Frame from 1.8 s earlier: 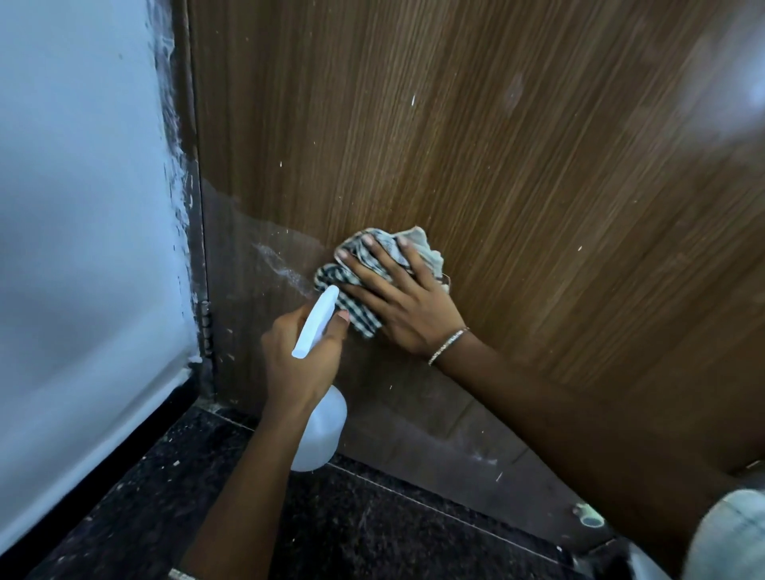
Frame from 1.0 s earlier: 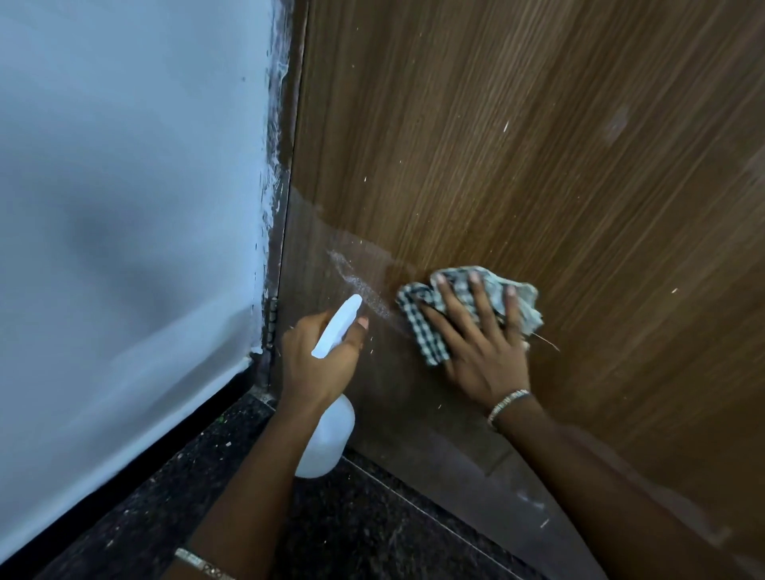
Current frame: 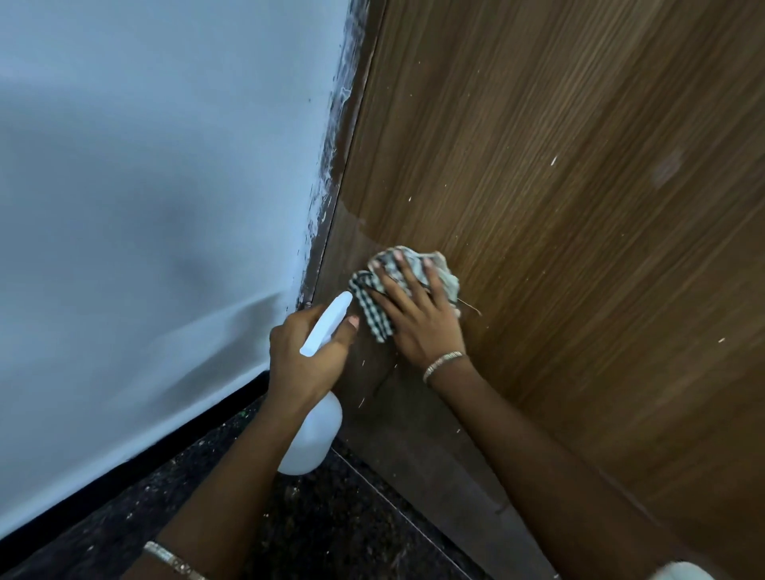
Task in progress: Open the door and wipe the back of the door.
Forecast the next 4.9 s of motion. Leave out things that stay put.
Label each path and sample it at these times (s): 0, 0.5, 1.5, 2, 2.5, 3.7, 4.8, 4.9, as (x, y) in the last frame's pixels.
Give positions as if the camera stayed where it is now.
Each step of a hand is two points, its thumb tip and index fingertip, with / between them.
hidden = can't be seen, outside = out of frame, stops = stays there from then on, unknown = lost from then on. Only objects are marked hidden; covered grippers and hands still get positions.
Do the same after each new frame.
white plastic spray bottle: (314, 410) (297, 408) (261, 412) (244, 403) (249, 398) (254, 400) (262, 407) (268, 408)
checkered cloth: (403, 287) (492, 330) (370, 227) (335, 281) (355, 234) (393, 325) (402, 325) (444, 351)
left hand: (352, 311)/(346, 317) (334, 309)/(328, 309) (304, 310)/(299, 335) (289, 299)/(285, 310) (289, 301)/(287, 307) (293, 308)/(289, 315) (301, 316)/(297, 324) (312, 316)/(305, 326)
right hand: (390, 309)/(380, 279) (475, 359)/(467, 311) (357, 251)/(330, 205) (328, 306)/(325, 287) (347, 261)/(341, 229) (391, 350)/(378, 318) (400, 349)/(384, 312) (441, 374)/(427, 337)

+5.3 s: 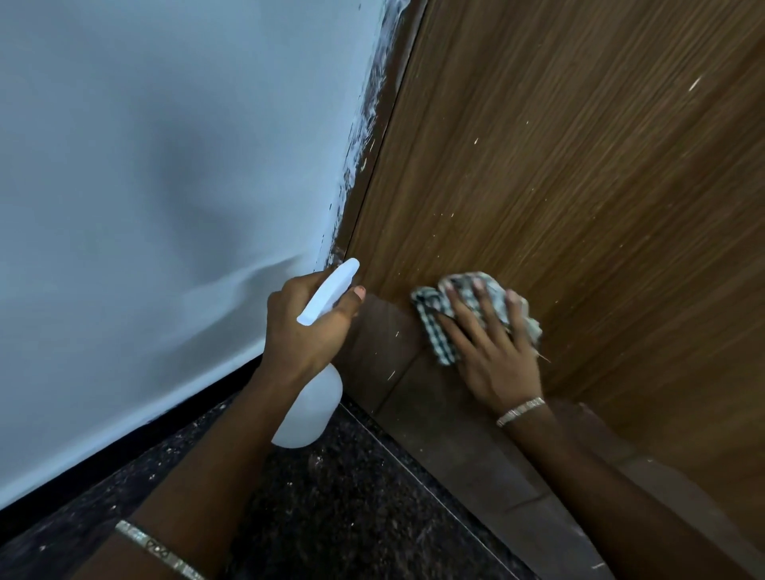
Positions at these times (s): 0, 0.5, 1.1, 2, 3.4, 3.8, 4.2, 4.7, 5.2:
white plastic spray bottle: (312, 386) (296, 389) (352, 407) (384, 422) (280, 394) (267, 398) (265, 400) (253, 395) (239, 402)
checkered cloth: (472, 315) (385, 263) (552, 382) (619, 448) (384, 260) (361, 298) (362, 294) (360, 282) (346, 326)
left hand: (361, 283)/(354, 284) (345, 292)/(340, 310) (411, 314)/(394, 323) (450, 338)/(436, 340) (332, 307)/(327, 324) (318, 308)/(317, 320) (325, 309)/(319, 314) (308, 306)/(303, 316) (296, 318)/(293, 327)
right hand: (463, 337)/(449, 299) (380, 290)/(366, 259) (538, 402)/(522, 359) (602, 468)/(580, 420) (371, 279)/(364, 252) (347, 316)/(342, 284) (353, 309)/(345, 282) (343, 302)/(344, 294) (331, 354)/(324, 331)

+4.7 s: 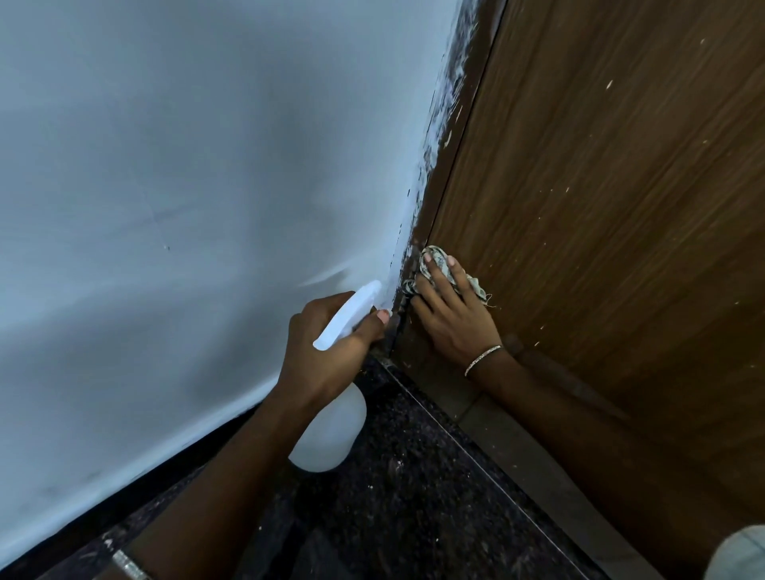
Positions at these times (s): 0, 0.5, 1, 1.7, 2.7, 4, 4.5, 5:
white plastic spray bottle: (331, 407) (317, 411) (312, 415) (294, 438) (345, 414) (316, 414) (325, 420) (344, 444)
checkered cloth: (442, 275) (426, 323) (406, 351) (427, 374) (464, 329) (417, 366) (467, 431) (467, 429)
left hand: (388, 308)/(382, 319) (374, 320)/(371, 330) (365, 331)/(359, 343) (360, 345)/(350, 351) (399, 334)/(394, 346) (369, 337)/(359, 351) (384, 338)/(375, 349) (413, 364)/(401, 376)
right hand: (423, 299)/(424, 289) (409, 353)/(402, 328) (396, 379)/(381, 354) (420, 395)/(405, 367) (464, 357)/(450, 318) (432, 377)/(407, 352) (475, 459)/(459, 420) (468, 464)/(454, 422)

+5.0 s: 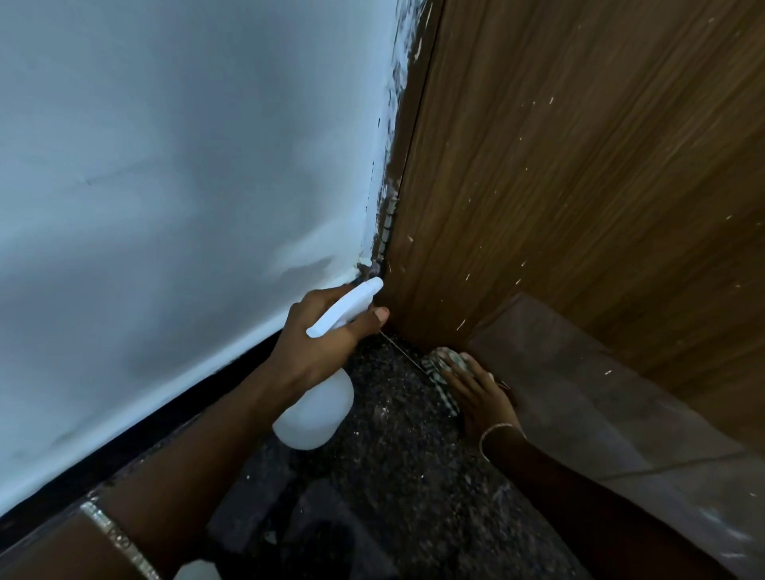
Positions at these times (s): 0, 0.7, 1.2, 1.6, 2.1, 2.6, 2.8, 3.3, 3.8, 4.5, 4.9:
white plastic spray bottle: (318, 391) (353, 381) (375, 386) (350, 388) (370, 394) (380, 396) (376, 400) (402, 408) (407, 420) (407, 428) (411, 423)
checkered cloth: (451, 374) (466, 349) (517, 286) (450, 375) (547, 258) (472, 375) (474, 385) (620, 326) (492, 406) (539, 447) (503, 411)
left hand: (386, 308)/(375, 321) (417, 306)/(414, 310) (443, 312)/(430, 316) (418, 311)/(403, 322) (449, 319)/(425, 332) (450, 321)/(430, 322) (448, 324)/(426, 325) (483, 335)/(459, 344) (484, 352)/(463, 359) (491, 358)/(476, 364) (498, 356)/(491, 348)
right hand: (451, 406)/(438, 368) (468, 379)/(455, 336) (515, 316)/(503, 273) (465, 397)/(437, 368) (546, 294)/(523, 248) (479, 414)/(458, 374) (480, 425)/(461, 386) (625, 358)/(600, 308) (505, 448)/(493, 417) (541, 483)/(519, 441) (505, 448)/(482, 413)

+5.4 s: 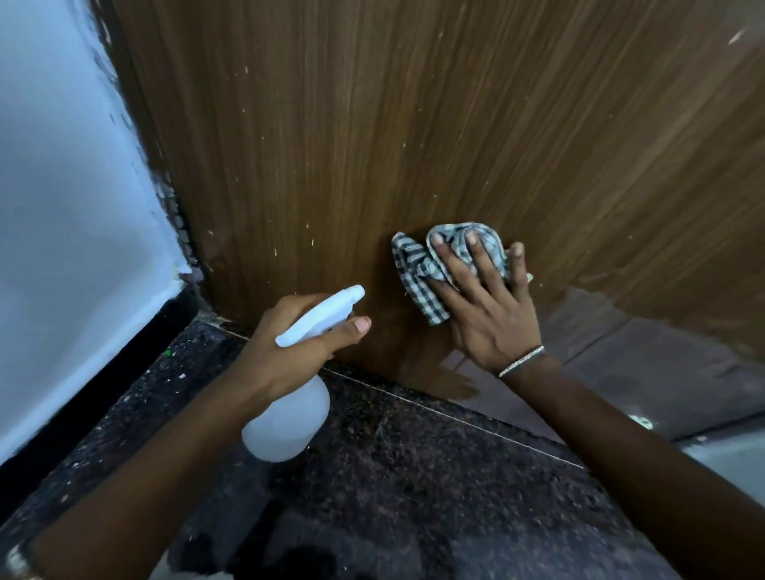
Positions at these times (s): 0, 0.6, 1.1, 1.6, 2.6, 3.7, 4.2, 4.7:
white plastic spray bottle: (289, 401) (291, 397) (334, 393) (324, 400) (371, 413) (379, 410) (380, 404) (395, 400)
checkered cloth: (452, 267) (414, 356) (463, 285) (435, 396) (532, 435) (535, 318) (577, 281) (505, 358)
left hand: (372, 317)/(358, 312) (365, 314)/(350, 327) (406, 317)/(385, 328) (391, 328)/(379, 338) (446, 344)/(433, 352) (446, 341)/(444, 343) (447, 342)/(442, 343) (465, 343)/(449, 352)
right hand: (447, 291)/(433, 260) (438, 381)/(412, 354) (450, 310)/(444, 276) (467, 430)/(449, 409) (560, 421)/(513, 412) (484, 338)/(502, 296) (527, 310)/(529, 275) (487, 386)/(468, 353)

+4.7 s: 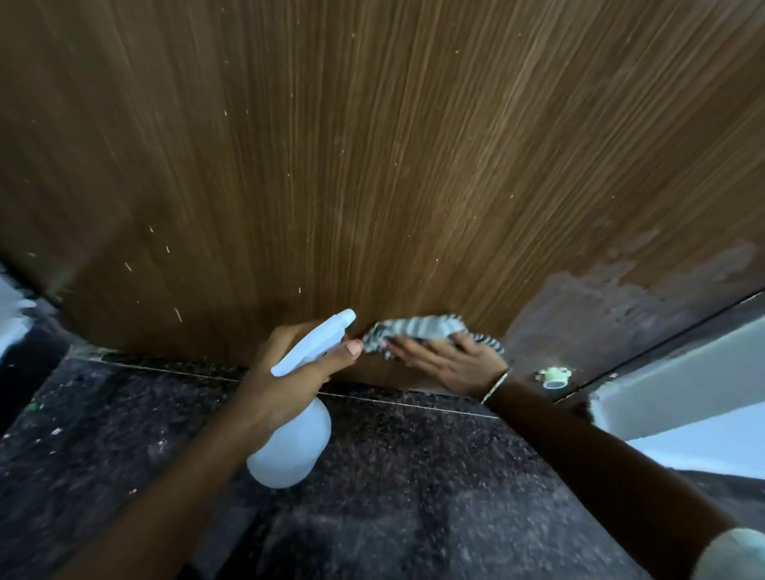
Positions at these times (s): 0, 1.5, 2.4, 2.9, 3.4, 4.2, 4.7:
white plastic spray bottle: (293, 421) (334, 423) (394, 423) (411, 405) (483, 412) (462, 422) (448, 412)
checkered cloth: (427, 336) (479, 375) (501, 346) (579, 323) (687, 291) (620, 342) hidden
left hand: (364, 339)/(352, 350) (404, 352)/(394, 355) (466, 345)/(451, 346) (488, 327)/(460, 321) (555, 334)/(533, 334) (536, 349)/(515, 355) (518, 345)/(498, 339)
right hand: (415, 367)/(387, 339) (497, 398)/(458, 386) (487, 364)/(475, 330) unknown

